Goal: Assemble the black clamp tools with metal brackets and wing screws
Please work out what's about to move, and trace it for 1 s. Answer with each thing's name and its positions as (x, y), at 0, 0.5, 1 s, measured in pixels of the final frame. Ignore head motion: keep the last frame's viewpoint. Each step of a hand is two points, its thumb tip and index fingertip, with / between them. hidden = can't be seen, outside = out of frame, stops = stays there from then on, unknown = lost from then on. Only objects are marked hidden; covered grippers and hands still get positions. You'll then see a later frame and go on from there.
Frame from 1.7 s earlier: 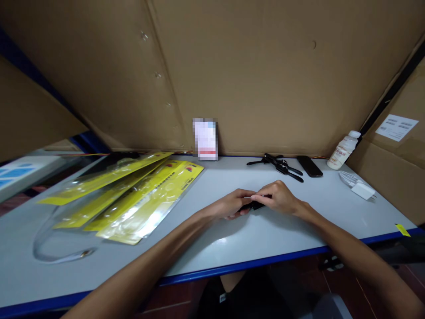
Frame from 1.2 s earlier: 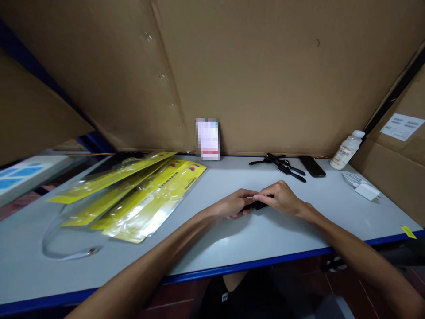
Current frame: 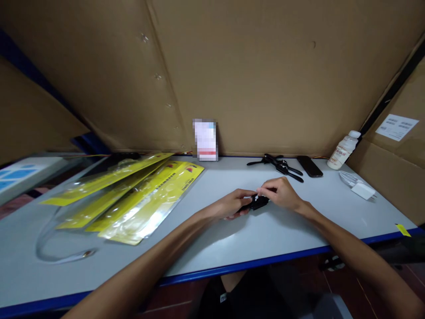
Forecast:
right hand: (259, 188)/(264, 198) (254, 200)/(254, 197) (253, 196)/(258, 198)

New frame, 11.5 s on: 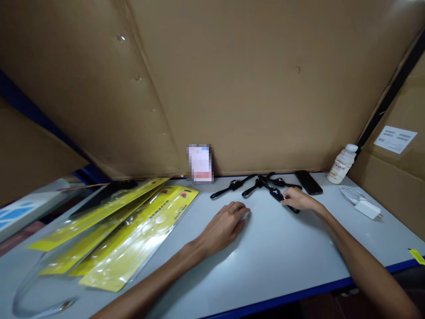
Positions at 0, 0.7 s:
black clamp tool with two handles: (278, 195) (252, 219)
left hand: (244, 219)/(251, 213) (243, 224)/(239, 229)
right hand: (283, 203)/(288, 205) (261, 219)/(266, 225)

